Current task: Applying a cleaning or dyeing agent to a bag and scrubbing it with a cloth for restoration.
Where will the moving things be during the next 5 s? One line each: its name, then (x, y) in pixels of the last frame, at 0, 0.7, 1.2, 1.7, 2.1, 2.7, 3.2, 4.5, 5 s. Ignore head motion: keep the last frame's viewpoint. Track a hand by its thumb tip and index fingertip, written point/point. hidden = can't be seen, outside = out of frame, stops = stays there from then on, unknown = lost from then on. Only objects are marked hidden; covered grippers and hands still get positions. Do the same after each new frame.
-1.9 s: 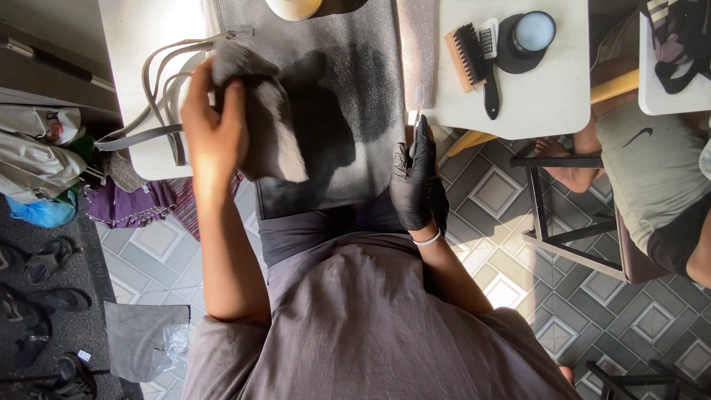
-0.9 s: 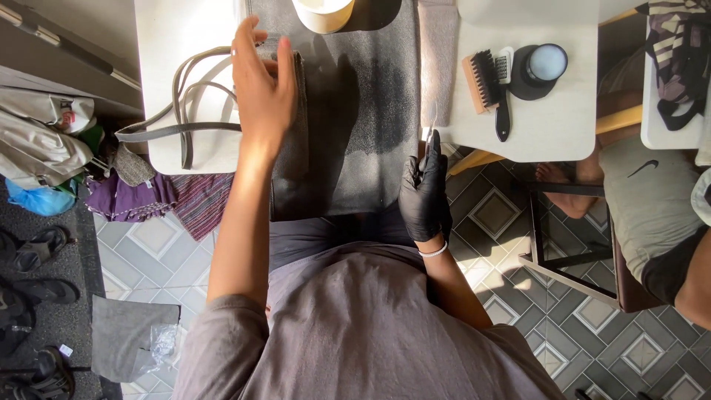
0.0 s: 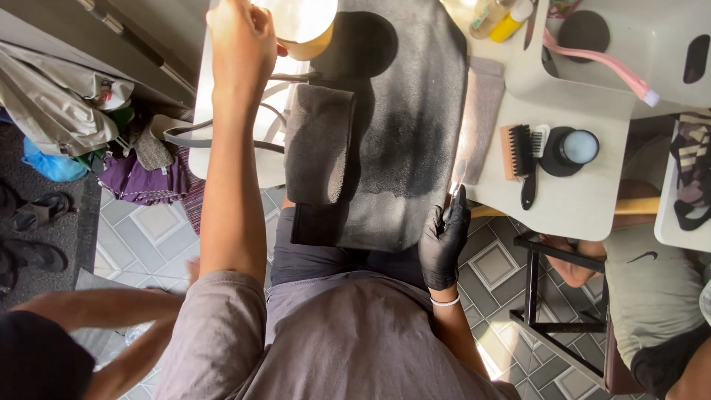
paper cup: (300, 20) (263, 26) stops
white-headed toothbrush: (457, 184) (301, 34) (268, 31) (294, 13) (403, 76) (376, 75) (394, 75) (343, 59) (333, 53)
left hand: (251, 21)/(257, 44) (229, 27)/(221, 49) (327, 121)/(317, 128) (325, 119)/(316, 122) (334, 126)/(321, 88) (332, 125)/(318, 91) stops
right hand: (441, 208)/(461, 190) (329, 56)/(313, 42) (293, 28)/(289, 26) (317, 24)/(320, 36) (416, 93)/(406, 72) (394, 106)/(382, 76) (394, 108)/(380, 96) (367, 87)/(336, 66) (353, 68)/(333, 50)

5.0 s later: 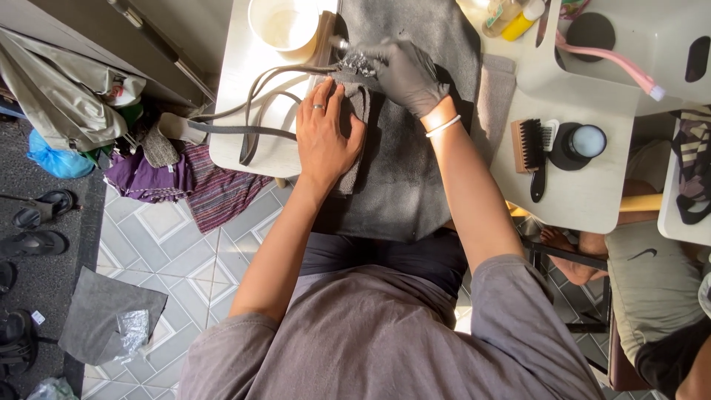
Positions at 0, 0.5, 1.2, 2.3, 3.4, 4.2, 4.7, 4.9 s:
white-headed toothbrush: (357, 50) (354, 62) (364, 7) (381, 54) (409, 67) (407, 89) (408, 104) (417, 96)
right hand: (375, 65)/(356, 47) (381, 63)/(357, 55) (390, 22)/(364, 9) (415, 63)/(386, 45) (437, 79)/(413, 58) (432, 105)/(404, 87) (433, 117)/(407, 100) (425, 120)/(410, 108)

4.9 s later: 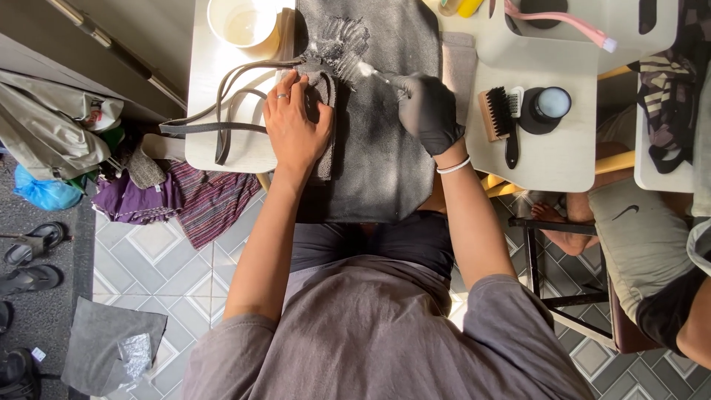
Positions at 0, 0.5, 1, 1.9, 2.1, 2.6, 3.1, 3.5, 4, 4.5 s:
white-headed toothbrush: (382, 78) (392, 86) (391, 93) (350, 70) (351, 71) (379, 71) (386, 83) (387, 84) (397, 62) (384, 105)
right hand: (393, 101)/(377, 91) (400, 108)/(385, 97) (416, 116)/(394, 98) (366, 80)/(348, 70) (374, 81)/(352, 67) (394, 77)/(381, 59) (404, 101)/(384, 83) (412, 92)/(388, 73) (408, 84)/(398, 72) (410, 109)/(392, 92)

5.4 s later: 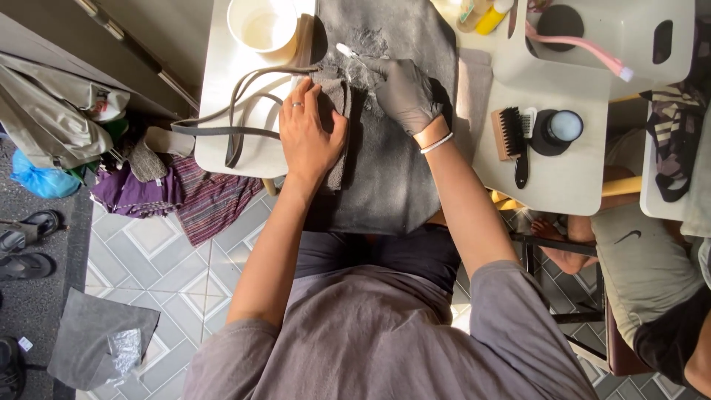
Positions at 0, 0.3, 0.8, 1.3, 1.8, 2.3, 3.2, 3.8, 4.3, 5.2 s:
white-headed toothbrush: (361, 61) (349, 29) (275, 27) (342, 13) (356, 54) (337, 39) (334, 57) (343, 52) (346, 54) (363, 44)
right hand: (383, 81)/(359, 55) (366, 48)/(351, 29) (299, 32)/(294, 22) (356, 25)/(346, 25) (376, 57)/(362, 47) (352, 42)/(345, 36) (344, 53)/(340, 48) (362, 46)/(348, 41) (360, 46)/(355, 40) (381, 46)/(376, 37)

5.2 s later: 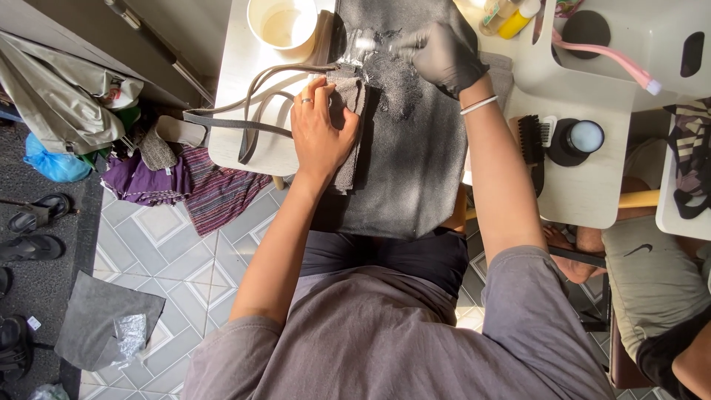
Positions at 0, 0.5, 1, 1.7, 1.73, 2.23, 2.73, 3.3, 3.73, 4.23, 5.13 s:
white-headed toothbrush: (383, 46) (395, 58) (404, 62) (419, 49) (418, 54) (398, 71) (338, 9) (328, 9) (408, 61) (388, 78) (367, 78)
left hand: (346, 110)/(333, 90) (346, 111)/(334, 92) (346, 112)/(333, 93) (346, 111)/(334, 93) (346, 111)/(334, 92) (346, 111)/(335, 92) (374, 120)/(350, 81) (361, 123)/(345, 86) (339, 117)/(330, 84) (345, 119)/(338, 91) (327, 120)/(324, 93)
right hand: (402, 48)/(397, 39) (408, 58)/(405, 46) (415, 60)/(413, 53) (441, 63)/(440, 31) (430, 69)/(447, 15) (412, 65)/(407, 57) (350, 13)/(345, 7) (335, 9)/(338, 13) (418, 64)/(411, 55) (419, 80)/(390, 76) (393, 79)/(366, 76)

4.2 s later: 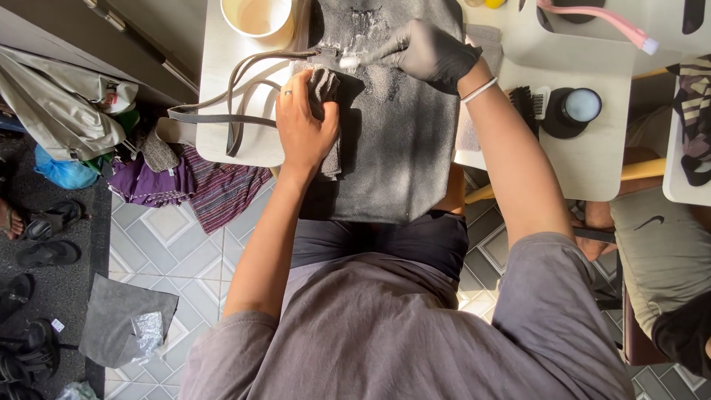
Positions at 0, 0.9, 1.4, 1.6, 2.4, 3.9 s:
white-headed toothbrush: (369, 60) (347, 62) (338, 64) (331, 60) (345, 71) (344, 63)
left hand: (325, 105)/(315, 77) (307, 107)/(301, 79) (308, 108)/(300, 79) (308, 108)/(301, 79) (310, 107)/(303, 80) (315, 106)/(311, 78)
right hand: (401, 59)/(371, 58) (374, 61)/(346, 60) (378, 62)/(331, 66) (375, 60)/(331, 62) (374, 66)/(344, 69) (376, 71)/(348, 64)

